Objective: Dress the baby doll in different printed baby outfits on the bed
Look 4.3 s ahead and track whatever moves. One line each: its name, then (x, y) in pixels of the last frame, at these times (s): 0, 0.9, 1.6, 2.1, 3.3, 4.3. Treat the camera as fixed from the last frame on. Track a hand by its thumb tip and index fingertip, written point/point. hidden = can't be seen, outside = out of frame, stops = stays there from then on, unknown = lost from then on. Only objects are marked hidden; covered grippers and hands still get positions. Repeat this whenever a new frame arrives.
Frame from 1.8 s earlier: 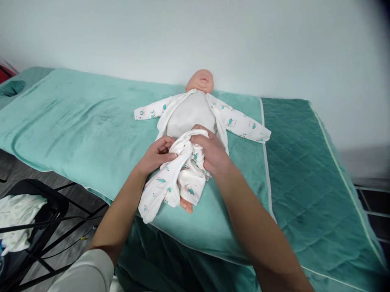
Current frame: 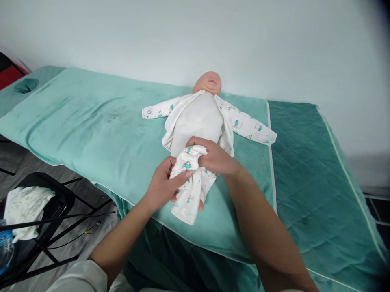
white printed baby pants: (192, 178) (187, 195) (178, 180) (180, 169) (194, 161) (194, 161)
left hand: (192, 171)/(181, 172) (167, 193)/(166, 192) (163, 161)/(162, 158) (170, 142)/(169, 138) (171, 120)/(173, 123) (152, 117)/(149, 115)
right hand: (187, 162)/(189, 155) (182, 176)/(184, 174) (181, 173)/(180, 165) (187, 158)/(184, 155) (237, 123)/(240, 124) (256, 139)/(265, 142)

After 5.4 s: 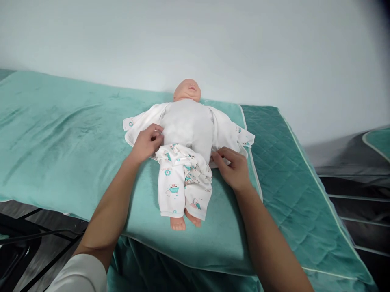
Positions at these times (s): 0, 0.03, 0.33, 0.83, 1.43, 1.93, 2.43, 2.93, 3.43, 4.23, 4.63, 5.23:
white printed baby pants: (185, 177) (185, 177) (184, 185) (185, 183) (182, 177) (183, 165) (183, 165) (184, 167) (186, 167) (188, 164) (185, 164) (184, 166)
baby doll: (187, 130) (187, 130) (187, 130) (187, 130) (187, 130) (187, 130) (187, 130) (187, 130) (187, 130) (186, 121) stops
left hand: (164, 138)/(164, 135) (165, 137)/(164, 134) (174, 162)/(176, 156) (173, 167)/(181, 161) (176, 141)/(173, 142) (157, 127)/(155, 128) (163, 129)/(161, 132) (163, 133)/(163, 132) (169, 140)/(169, 132) (168, 131)/(170, 129) (165, 131)/(165, 133) (162, 128)/(166, 125)
right hand: (212, 154)/(213, 163) (213, 154)/(214, 162) (198, 173)/(202, 170) (194, 165)/(193, 162) (189, 161)/(198, 163) (210, 145)/(214, 153) (208, 138)/(210, 140) (210, 136)/(215, 136) (202, 141)/(209, 135) (204, 140)/(212, 131) (204, 137)/(213, 132) (211, 135)/(212, 132)

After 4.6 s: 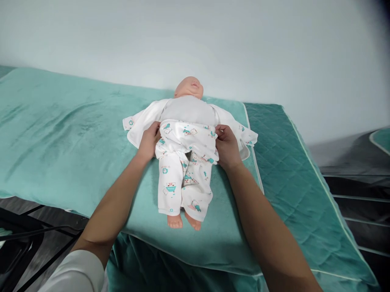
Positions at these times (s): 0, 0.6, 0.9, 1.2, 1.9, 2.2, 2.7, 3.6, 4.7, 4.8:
left hand: (166, 128)/(166, 131) (163, 125)/(167, 123) (170, 128)/(172, 124) (172, 130)/(169, 128) (176, 129)/(171, 129) (177, 107)/(169, 109) (174, 112)/(172, 113) (173, 109)/(169, 112) (170, 105)/(168, 108) (169, 103)/(167, 107)
right hand: (205, 135)/(214, 130) (213, 132)/(214, 130) (211, 133)/(215, 129) (209, 134)/(210, 131) (203, 136)/(209, 139) (197, 115)/(207, 118) (199, 112)/(204, 116) (200, 109)/(202, 113) (200, 103)/(201, 110) (198, 107)/(200, 112)

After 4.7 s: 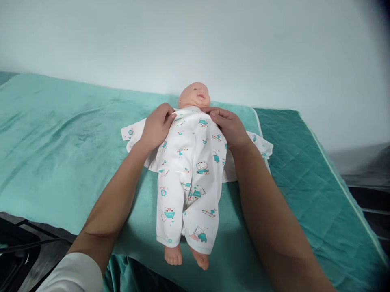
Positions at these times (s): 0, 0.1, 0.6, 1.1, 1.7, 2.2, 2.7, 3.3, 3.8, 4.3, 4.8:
left hand: (173, 115)/(171, 118) (172, 112)/(170, 116) (175, 112)/(171, 116) (167, 131)/(170, 130) (167, 146)/(169, 140) (170, 153)/(175, 139) (177, 150)/(178, 139) (177, 150)/(179, 138) (177, 148)/(179, 139) stops
right hand: (207, 113)/(207, 120) (205, 117)/(207, 122) (206, 113)/(215, 117) (212, 126)/(205, 122) (214, 141)/(212, 144) (211, 150)/(210, 142) (209, 152)/(206, 141) (208, 150)/(208, 142) (209, 149)/(207, 141) (209, 149)/(206, 143) (207, 145)/(207, 143)

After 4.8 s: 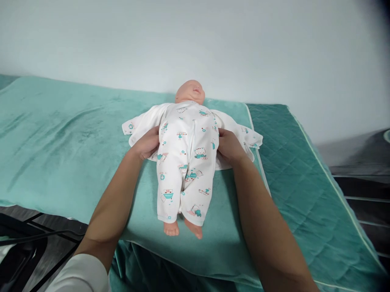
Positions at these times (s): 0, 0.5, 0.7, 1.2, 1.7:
left hand: (175, 139)/(176, 131) (174, 136)/(175, 129) (175, 135)/(176, 129) (174, 130)/(175, 127) (174, 129)/(173, 126)
right hand: (202, 138)/(202, 136) (201, 138)/(200, 137) (202, 134)/(201, 132) (198, 136)/(197, 130) (198, 134)/(197, 132)

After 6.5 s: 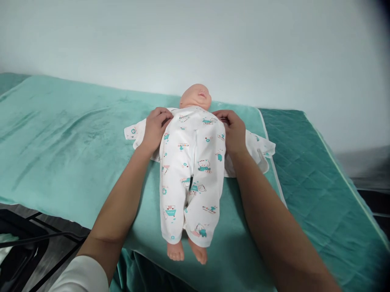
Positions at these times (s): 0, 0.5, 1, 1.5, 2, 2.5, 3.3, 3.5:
right hand: (215, 122)/(215, 121) (209, 113)/(213, 120) (212, 117)/(205, 116) (213, 148)/(212, 132) (218, 188)/(218, 187) (182, 231)/(179, 232) (173, 256)/(169, 249) (173, 257)/(170, 255)

